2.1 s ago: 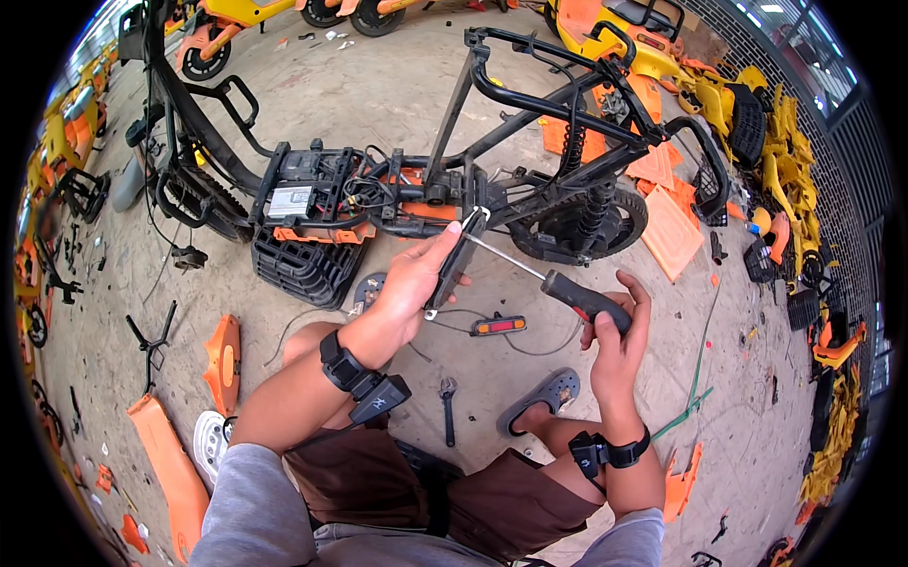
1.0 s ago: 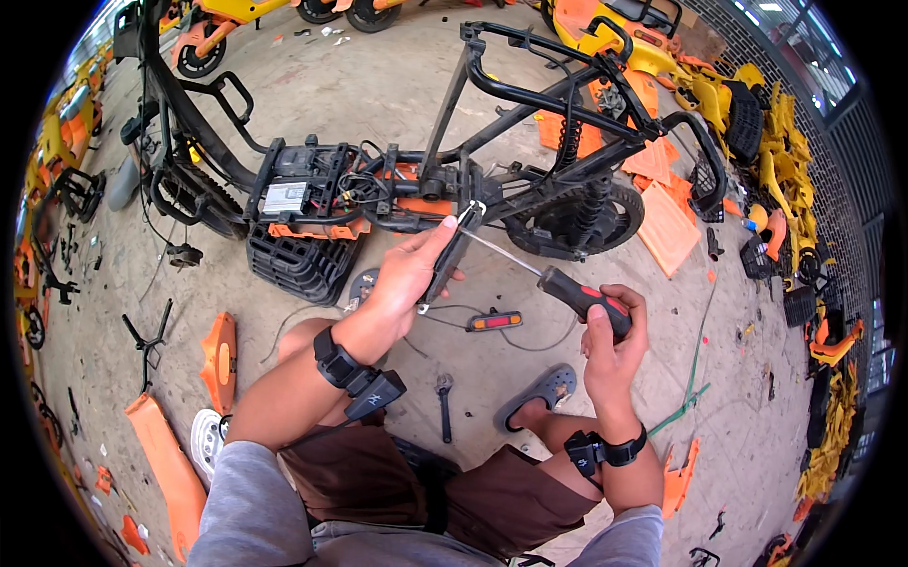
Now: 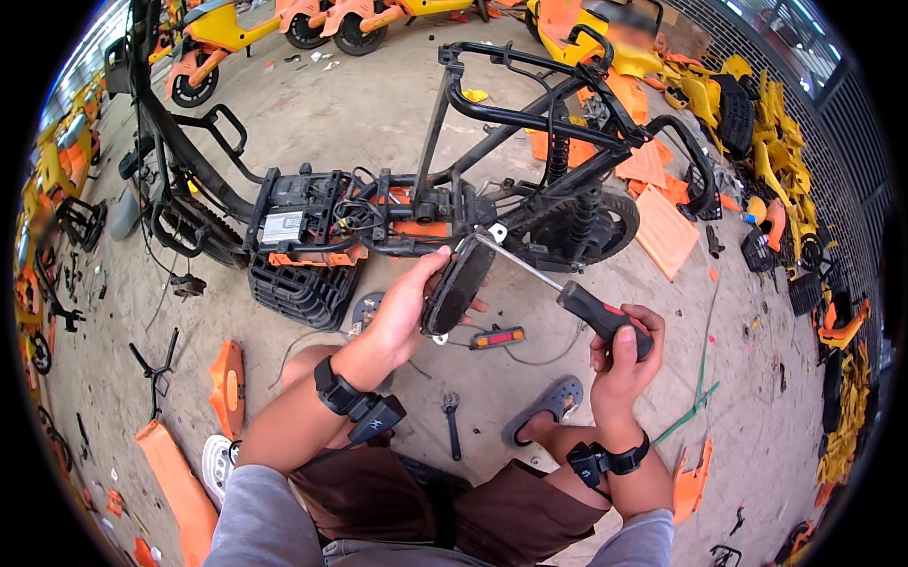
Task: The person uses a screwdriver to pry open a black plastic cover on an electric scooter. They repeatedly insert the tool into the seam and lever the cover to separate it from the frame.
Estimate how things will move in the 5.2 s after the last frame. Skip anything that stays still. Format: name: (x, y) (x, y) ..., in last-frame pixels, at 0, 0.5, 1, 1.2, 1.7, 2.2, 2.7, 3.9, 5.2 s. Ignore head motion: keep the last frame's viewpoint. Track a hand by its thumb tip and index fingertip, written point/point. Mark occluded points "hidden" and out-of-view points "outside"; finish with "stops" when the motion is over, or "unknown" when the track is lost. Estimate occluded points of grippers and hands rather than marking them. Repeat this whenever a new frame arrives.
black and red screwdriver: (573, 298) (571, 294) (573, 295) (573, 294) (577, 292) (572, 285) (572, 287) (568, 283) (565, 276)
right hand: (625, 324)/(625, 310) (619, 328)/(624, 310) (621, 327)/(625, 310) (621, 326)/(625, 309) (633, 316)/(627, 305) (639, 304)/(616, 296) (635, 305)/(622, 290) (630, 308)/(630, 282) (652, 307)/(639, 276)

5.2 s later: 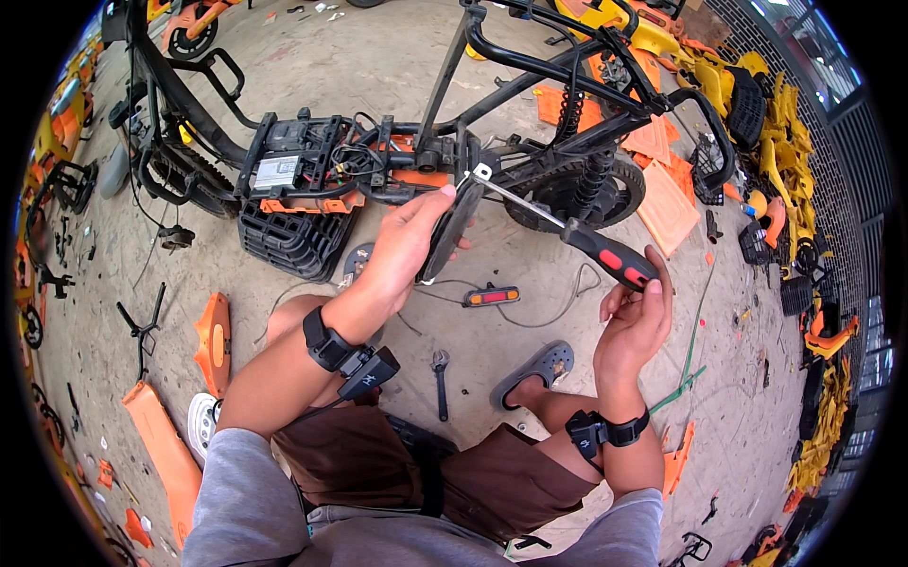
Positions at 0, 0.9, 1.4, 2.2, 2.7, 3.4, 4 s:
black and red screwdriver: (576, 234) (562, 236) (558, 230) (563, 231) (566, 233) (567, 233) (557, 228)
right hand: (664, 276)/(651, 244) (662, 267)/(610, 253) (636, 264)/(609, 243) (638, 266)/(618, 241) (640, 262)/(626, 239) (624, 259)/(622, 241) (631, 259)/(614, 236)

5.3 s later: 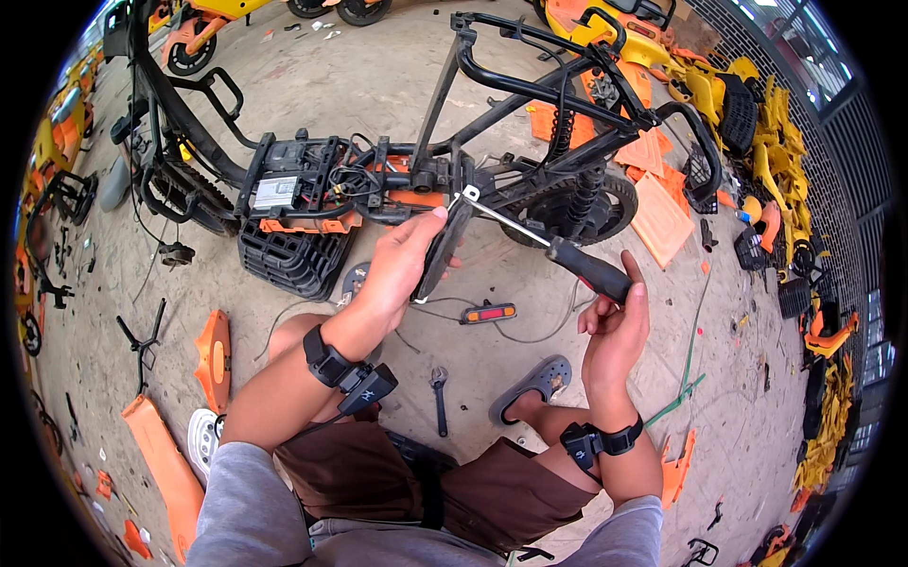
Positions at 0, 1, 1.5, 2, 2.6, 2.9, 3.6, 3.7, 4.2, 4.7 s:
right hand: (635, 284)/(623, 255) (633, 284)/(617, 259) (628, 284)/(627, 253) (618, 287)/(614, 256) (601, 286)/(606, 256) (600, 287)/(610, 256) (602, 290)/(619, 257) (600, 291)/(614, 259) (608, 289)/(617, 259) (609, 290)/(616, 261)

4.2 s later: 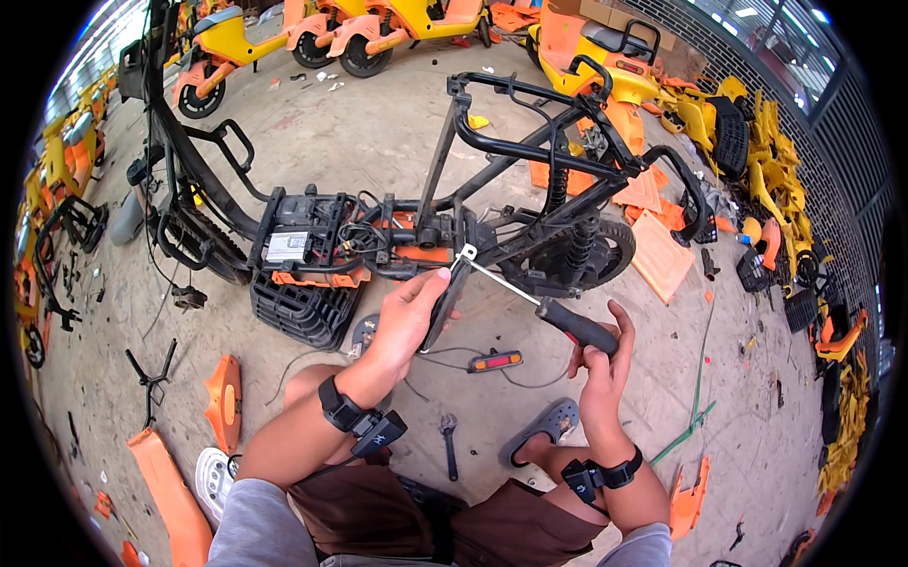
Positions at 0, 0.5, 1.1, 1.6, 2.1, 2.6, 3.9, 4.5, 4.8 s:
black and red screwdriver: (549, 310) (551, 312) (550, 311) (544, 307) (557, 329) (547, 339) (531, 329) (525, 339) (531, 335)
left hand: (442, 271)/(455, 280) (441, 273)/(456, 283) (442, 273)/(453, 283) (434, 269)/(446, 283) (406, 259)/(450, 276) (409, 262)/(453, 277) stops
right hand: (603, 332)/(611, 303) (604, 333)/(610, 305) (600, 329)/(602, 310) (590, 325)/(587, 319) (605, 353)/(614, 333) (587, 363)/(604, 340) (575, 342)/(578, 326) (566, 362)/(591, 321) (579, 352)/(599, 317)

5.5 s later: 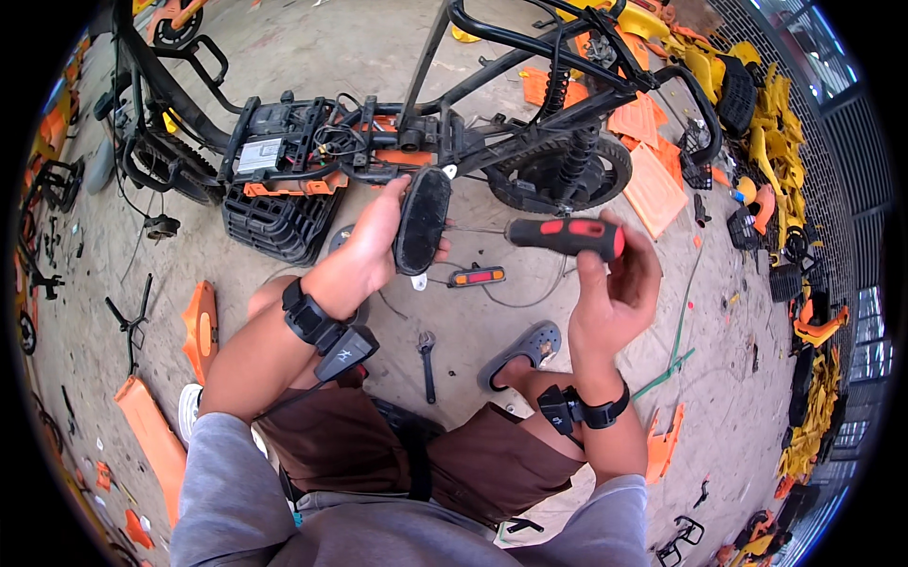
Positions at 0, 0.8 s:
black and red screwdriver: (528, 232) (530, 207)
black oval plastic cover with metal tabs: (421, 223) (457, 241)
left hand: (407, 178)/(445, 199) (459, 189)/(497, 224)
right hand: (574, 251)/(627, 219) (555, 237)/(578, 166)

